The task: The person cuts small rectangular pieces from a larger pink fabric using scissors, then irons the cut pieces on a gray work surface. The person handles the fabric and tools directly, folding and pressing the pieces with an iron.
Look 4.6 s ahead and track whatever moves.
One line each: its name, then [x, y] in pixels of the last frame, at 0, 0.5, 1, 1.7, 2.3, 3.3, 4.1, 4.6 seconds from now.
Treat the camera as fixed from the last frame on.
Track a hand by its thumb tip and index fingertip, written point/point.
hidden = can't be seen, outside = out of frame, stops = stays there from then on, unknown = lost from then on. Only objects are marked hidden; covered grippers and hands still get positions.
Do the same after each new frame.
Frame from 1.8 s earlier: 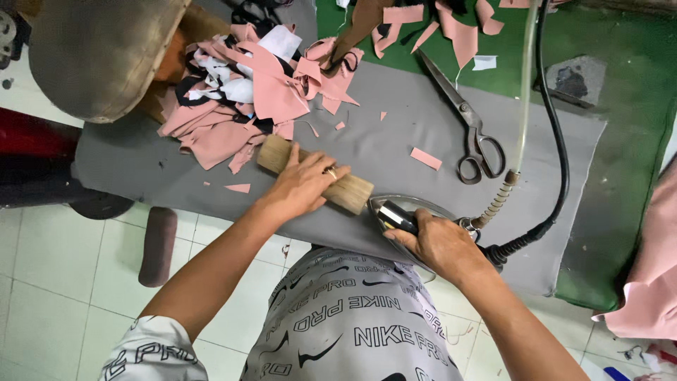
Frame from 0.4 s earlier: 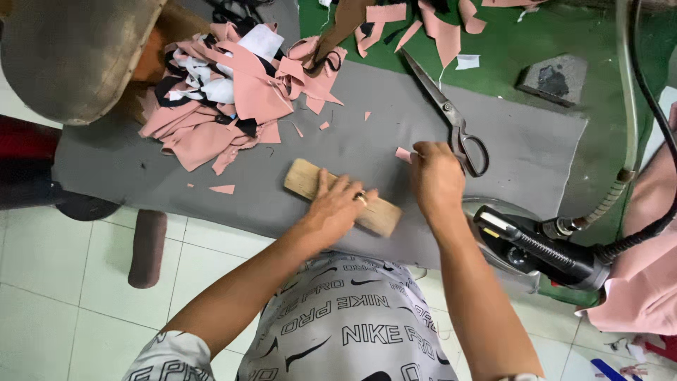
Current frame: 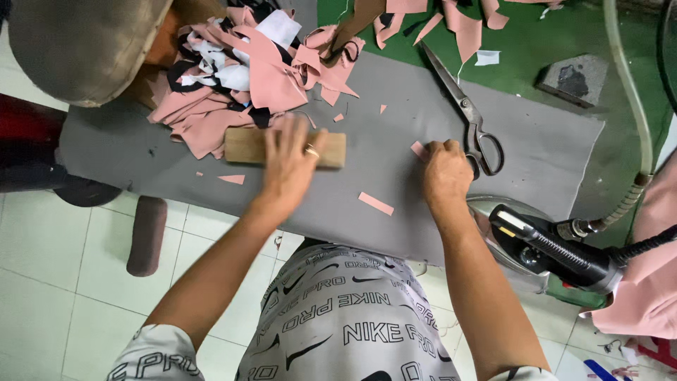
steam iron with black handle: [540, 246] [540, 246] [514, 233] [480, 239] [472, 248] [437, 229] [414, 202] [404, 199]
small pink fabric strip: [420, 150] [401, 175] [402, 199] [407, 203] [403, 199] [385, 188] hidden hidden
small pink fabric strip: [376, 203] [376, 204] [332, 179] [340, 177] stops
left hand: [310, 155]/[323, 133] [367, 246]/[379, 214] [370, 226]/[377, 197] [396, 231]/[407, 200] [394, 220]/[397, 192] [380, 182]/[373, 179] [317, 161]/[309, 122] [309, 163]/[302, 121]
right hand: [431, 154]/[430, 152] [414, 188]/[415, 182] [516, 225]/[544, 208] [468, 252]/[491, 234] [461, 256]/[491, 254] [427, 238]/[445, 229] [399, 200]/[421, 195] [380, 181]/[399, 189]

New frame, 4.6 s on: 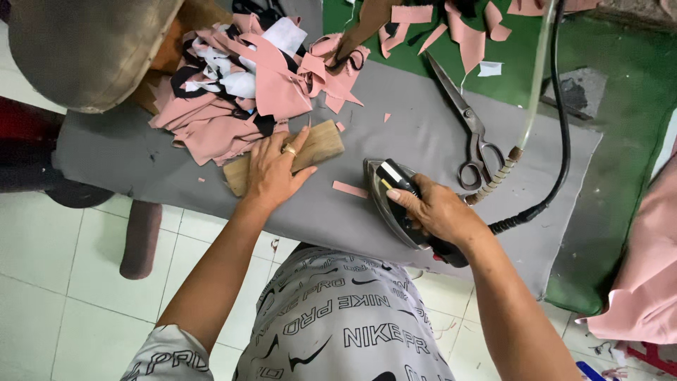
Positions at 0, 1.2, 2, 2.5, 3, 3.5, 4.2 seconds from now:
steam iron with black handle: [406, 207] [430, 229] [485, 269] [581, 182] [588, 151] [594, 145] [586, 152]
wooden block: [284, 158] [346, 173] [382, 193] [392, 194] [390, 194] [394, 196] [397, 182]
left hand: [313, 171]/[307, 129] [353, 200]/[386, 179] [387, 221]/[424, 198] [413, 241]/[442, 187] [420, 235]/[439, 184] [419, 233]/[437, 186] [410, 212]/[443, 180]
right hand: [386, 192]/[403, 199] [432, 204]/[442, 221] [498, 246]/[499, 270] [633, 144]/[606, 179] [612, 130]/[642, 134] [568, 196]/[654, 142] [548, 185]/[621, 143]

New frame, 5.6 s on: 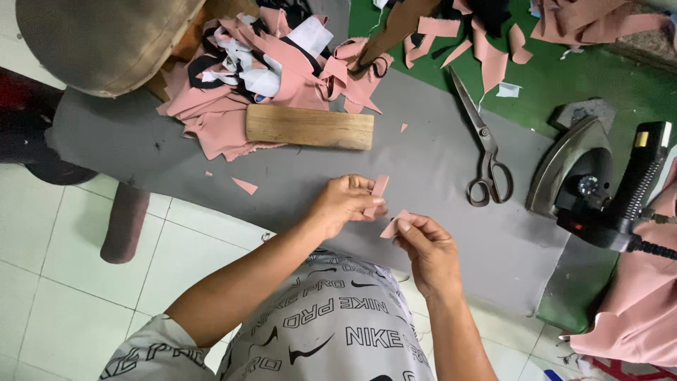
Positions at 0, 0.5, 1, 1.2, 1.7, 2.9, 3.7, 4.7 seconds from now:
large metal scissors: [486, 137] [486, 137] [486, 137] [486, 137] [488, 139] [449, 283] [385, 285] [384, 268]
small pink fabric strip: [395, 224] [407, 224] [399, 229] [407, 221] [413, 212] [420, 217] [411, 215] [409, 214]
small pink fabric strip: [377, 195] [398, 219] [398, 230] [399, 225] [416, 203] [428, 209] [415, 206] [408, 203]
left hand: [383, 201]/[376, 189] [400, 215]/[398, 209] [396, 233]/[397, 223] [391, 222]/[396, 215] [398, 215]/[396, 214] [409, 224]/[425, 212] [392, 203]/[399, 201] [387, 194]/[382, 201]
right hand: [400, 223]/[399, 219] [411, 219]/[411, 219] [407, 229]/[410, 221] [410, 220]/[413, 222] [488, 198]/[503, 178] [435, 311]/[432, 328] [380, 312]/[362, 319] [366, 298]/[370, 309]

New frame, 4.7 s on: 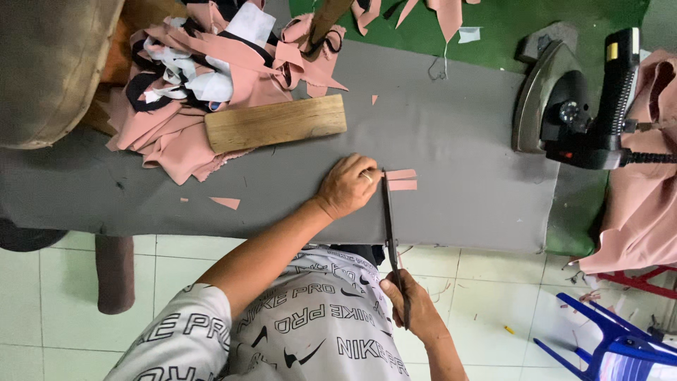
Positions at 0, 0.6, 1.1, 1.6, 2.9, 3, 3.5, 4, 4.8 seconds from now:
large metal scissors: [391, 247] [443, 250] [473, 166] [482, 166] [482, 166] [482, 166] [466, 162] [450, 143] [455, 153]
small pink fabric strip: [402, 185] [403, 185] [403, 185] [396, 183] [348, 205] [347, 208] [332, 220] [320, 219] [344, 230]
small pink fabric strip: [400, 175] [383, 162] [367, 153] [349, 193] [344, 198] [342, 202] [327, 212] [316, 212] [339, 228]
left hand: [376, 171]/[372, 179] [377, 165]/[370, 154] [378, 172]/[379, 164] [340, 190]/[340, 181] [348, 189]/[344, 176] [347, 188]/[345, 181] [331, 202]/[330, 186] [322, 196]/[322, 189] [350, 221]/[354, 166]
right hand: [381, 280]/[388, 290] [429, 287]/[426, 293] [464, 215]/[482, 184] [393, 184]/[404, 183] [588, 156]/[676, 130] [595, 151]/[670, 124] [447, 191]/[475, 162] [444, 154]/[457, 137] [350, 211]/[344, 204]

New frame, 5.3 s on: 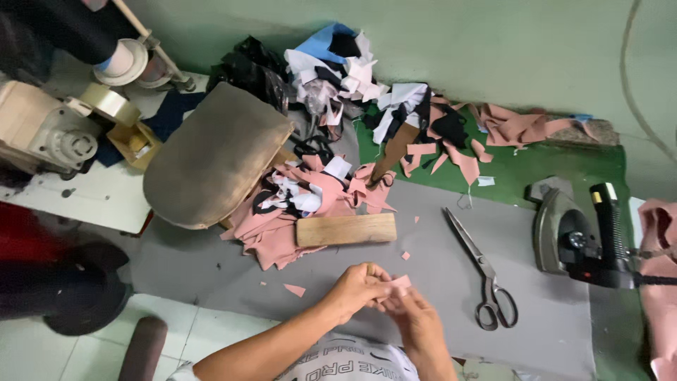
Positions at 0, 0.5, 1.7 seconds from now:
small pink fabric strip: [397, 290] [412, 315] hidden
small pink fabric strip: [399, 284] [423, 307] hidden
left hand: [397, 288]/[388, 283] [331, 260]/[327, 217] [363, 313]/[370, 301]
right hand: [399, 291]/[389, 285] [418, 306]/[411, 298] [460, 361]/[455, 352]

